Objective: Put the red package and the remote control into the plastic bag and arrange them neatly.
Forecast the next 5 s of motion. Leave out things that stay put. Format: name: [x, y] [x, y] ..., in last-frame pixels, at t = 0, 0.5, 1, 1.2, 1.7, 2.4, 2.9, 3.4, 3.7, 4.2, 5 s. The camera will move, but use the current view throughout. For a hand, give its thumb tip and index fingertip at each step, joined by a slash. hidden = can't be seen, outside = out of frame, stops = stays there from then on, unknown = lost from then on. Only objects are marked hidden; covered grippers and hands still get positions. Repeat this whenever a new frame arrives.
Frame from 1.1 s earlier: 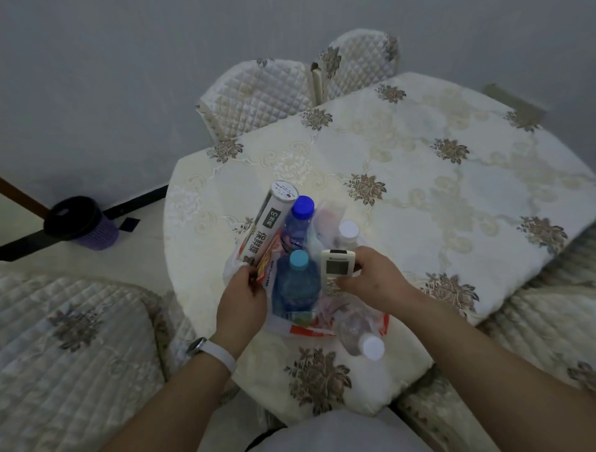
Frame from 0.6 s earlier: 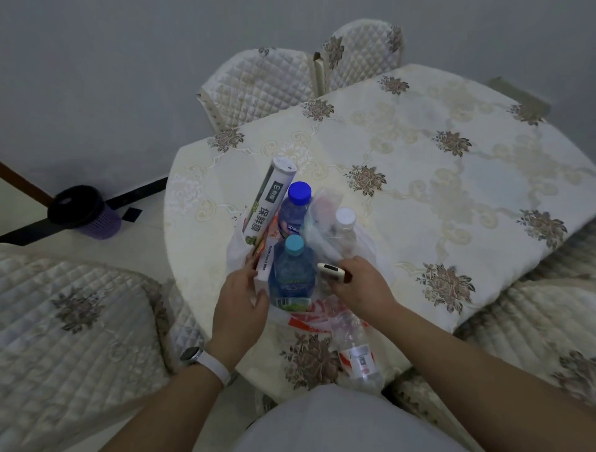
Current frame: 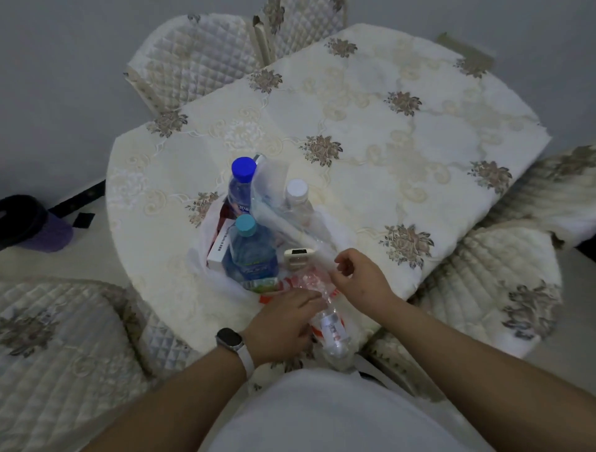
white remote control: [299, 258] [299, 258] [290, 270] [287, 274] [282, 282] [273, 282] stops
roll of cling film: [258, 163] [258, 163] [258, 163] [258, 163] [258, 163] [258, 163] [258, 163] [258, 163] [258, 163] [258, 163] [242, 194]
clear bottle with red label: [328, 326] [338, 330] [317, 268] [307, 262] stops
white plastic bag with red print: [272, 270] [271, 272] [272, 264] [273, 261] [274, 268] [271, 272] [272, 277] [272, 276] [270, 278] [267, 284] [284, 292]
left hand: [305, 330]/[326, 307] [318, 328]/[337, 310] [326, 281]/[306, 250] [321, 275]/[300, 244] [286, 288]/[281, 276] [245, 315]/[242, 299] [232, 325]/[235, 323] [246, 327]/[243, 331] [244, 326]/[240, 329] [202, 216]/[199, 214] [215, 218]/[212, 228]
right hand: [329, 271]/[336, 264] [344, 265]/[350, 263] [349, 270]/[355, 274] [355, 267]/[360, 272] [340, 279]/[344, 276] [317, 310]/[322, 295] [281, 322]/[294, 311] [273, 298]/[285, 302] [271, 296]/[284, 306] [203, 264]/[220, 272] [240, 161]/[242, 150]

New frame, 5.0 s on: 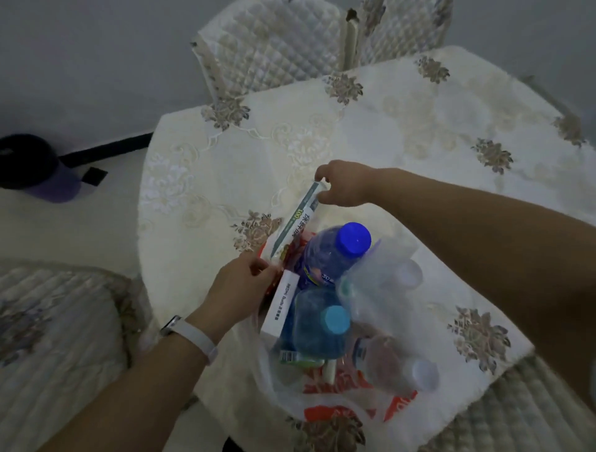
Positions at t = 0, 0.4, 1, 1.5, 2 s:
roll of cling film: [296, 222] [293, 224] [284, 206] [296, 285] [316, 255]
white plastic bag with red print: [326, 359] [326, 358] [323, 357] [328, 410] [320, 431]
left hand: [275, 263]/[269, 274] [259, 254]/[257, 265] [224, 233]/[232, 244] [245, 269]/[250, 288] [242, 311]/[245, 304]
right hand: [317, 196]/[319, 179] [301, 201]/[313, 187] [282, 174]/[295, 148] [301, 284]/[307, 234] [348, 330]/[361, 280]

